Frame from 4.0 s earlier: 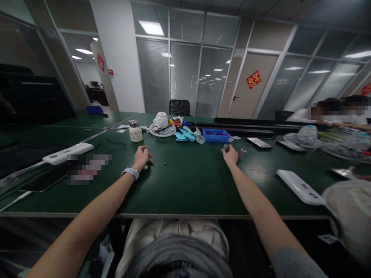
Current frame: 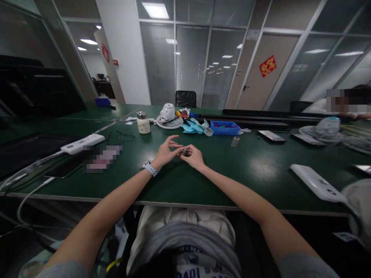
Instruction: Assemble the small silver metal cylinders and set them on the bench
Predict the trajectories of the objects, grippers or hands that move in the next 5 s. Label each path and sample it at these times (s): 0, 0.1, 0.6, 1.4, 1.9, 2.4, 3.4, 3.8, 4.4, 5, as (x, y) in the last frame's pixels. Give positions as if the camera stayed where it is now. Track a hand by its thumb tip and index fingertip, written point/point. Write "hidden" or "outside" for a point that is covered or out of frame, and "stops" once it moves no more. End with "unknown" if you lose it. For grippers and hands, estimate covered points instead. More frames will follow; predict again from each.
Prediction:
small silver metal cylinder: (185, 152) (184, 153) (182, 153) (184, 153) (190, 151) (236, 142) (251, 146) stops
left hand: (183, 149)/(178, 136) (183, 149)/(178, 138) (174, 150)/(170, 141) (170, 145)/(168, 142) (171, 146)/(168, 143) (171, 146)/(169, 143) (167, 142)/(165, 142) stops
right hand: (179, 155)/(183, 149) (177, 156)/(181, 149) (179, 158)/(186, 153) (179, 158)/(183, 152) (188, 149)/(188, 146) (230, 142)/(235, 136) (177, 160)/(175, 152) (175, 161)/(172, 153) (249, 143)/(254, 137) (246, 144)/(249, 139)

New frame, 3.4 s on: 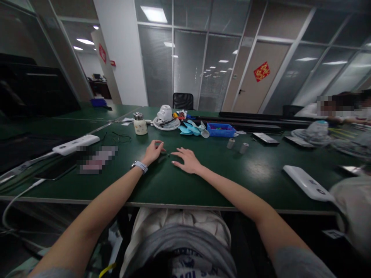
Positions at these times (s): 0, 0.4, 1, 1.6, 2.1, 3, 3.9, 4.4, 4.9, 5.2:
small silver metal cylinder: (231, 144) (231, 144) (231, 144) (231, 144) (231, 144) hidden (184, 157) (183, 159) (184, 158) (186, 157)
tiny dark metal fitting: (168, 155) hidden hidden hidden hidden hidden hidden hidden (175, 151) (171, 155)
left hand: (164, 143)/(162, 143) (163, 143)/(161, 143) (164, 145)/(162, 144) (164, 145)/(163, 144) (164, 145)/(163, 144) (164, 146)/(163, 144) (181, 153)/(177, 143) (185, 154)/(182, 145) (176, 150)/(169, 144) (172, 155)/(167, 149)
right hand: (174, 161)/(172, 153) (171, 162)/(169, 155) (244, 145)/(248, 139) (241, 146)/(244, 140) (241, 146)/(244, 141) (225, 143)/(225, 138) (182, 161)/(182, 145) (180, 165)/(181, 156) (181, 164)/(182, 154) (183, 159)/(185, 152)

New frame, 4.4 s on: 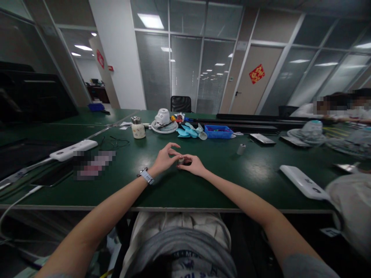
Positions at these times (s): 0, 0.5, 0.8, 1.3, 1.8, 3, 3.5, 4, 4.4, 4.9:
small silver metal cylinder: (181, 161) (182, 161) (183, 159) (189, 153) (190, 154) (192, 155) (194, 157) (192, 157) stops
left hand: (183, 157)/(179, 148) (173, 153)/(166, 147) (170, 158)/(165, 152) (163, 149)/(163, 147) (160, 152)/(165, 151) (159, 154)/(162, 156) stops
right hand: (178, 168)/(178, 159) (179, 166)/(180, 157) (181, 162)/(183, 154) (192, 151)/(189, 151) (193, 150)/(188, 152) (191, 153)/(189, 152) (194, 150)/(190, 152) (188, 154)/(188, 152) (185, 162)/(184, 153) (187, 164)/(186, 154)

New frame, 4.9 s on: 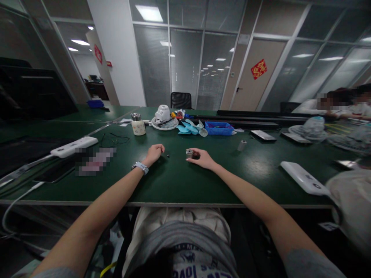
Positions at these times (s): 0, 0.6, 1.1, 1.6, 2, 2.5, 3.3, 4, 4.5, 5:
right hand: (188, 161)/(186, 150) (187, 158)/(189, 152) (187, 159)/(189, 151) (187, 160)/(187, 152) (186, 162)/(185, 153) (186, 162)/(192, 156) (185, 163)/(183, 154) (187, 156)/(186, 152) (186, 157)/(187, 152) (187, 160)/(190, 153)

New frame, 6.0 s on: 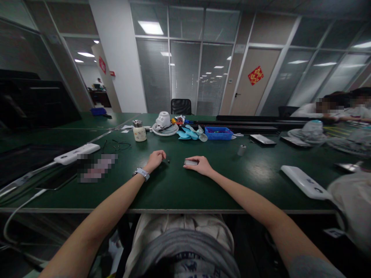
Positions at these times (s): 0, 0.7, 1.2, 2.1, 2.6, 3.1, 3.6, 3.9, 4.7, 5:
small silver metal cylinder: (191, 163) (198, 155) (198, 155) (195, 153) (191, 159) (216, 146) (228, 146) stops
right hand: (185, 167)/(185, 160) (199, 148)/(194, 151) (199, 148)/(195, 152) (194, 151)/(192, 151) (187, 160)/(188, 153) (211, 147)/(216, 144) (225, 147)/(232, 140) (199, 151)/(200, 143) (226, 136)/(226, 138) (231, 139)/(230, 141)

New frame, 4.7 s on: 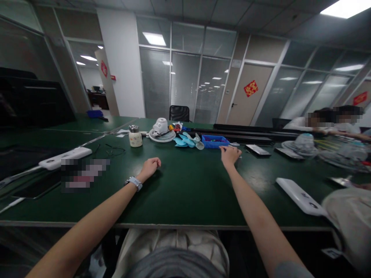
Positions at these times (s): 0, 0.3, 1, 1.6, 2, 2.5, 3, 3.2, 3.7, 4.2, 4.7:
small silver metal cylinder: hidden hidden hidden (237, 161) (193, 164) (181, 171) (180, 170) (180, 168) (182, 168) stops
tiny dark metal fitting: hidden hidden hidden hidden hidden hidden hidden (174, 160) (169, 169) stops
left hand: (156, 164)/(159, 166) (156, 164)/(159, 166) (156, 164)/(159, 167) (156, 164)/(160, 167) (170, 161)/(173, 155) (178, 169)/(180, 159) (178, 167)/(178, 163) (173, 160)/(170, 154) (170, 168)/(169, 159) (153, 155)/(156, 154) (155, 155)/(157, 154)
right hand: (223, 145)/(222, 147) (227, 148)/(226, 150) (224, 153)/(228, 151) (231, 159)/(239, 159) (188, 168)/(194, 165) (176, 175)/(181, 169) (175, 174)/(181, 170) (177, 173)/(182, 169) (178, 172)/(181, 167) stops

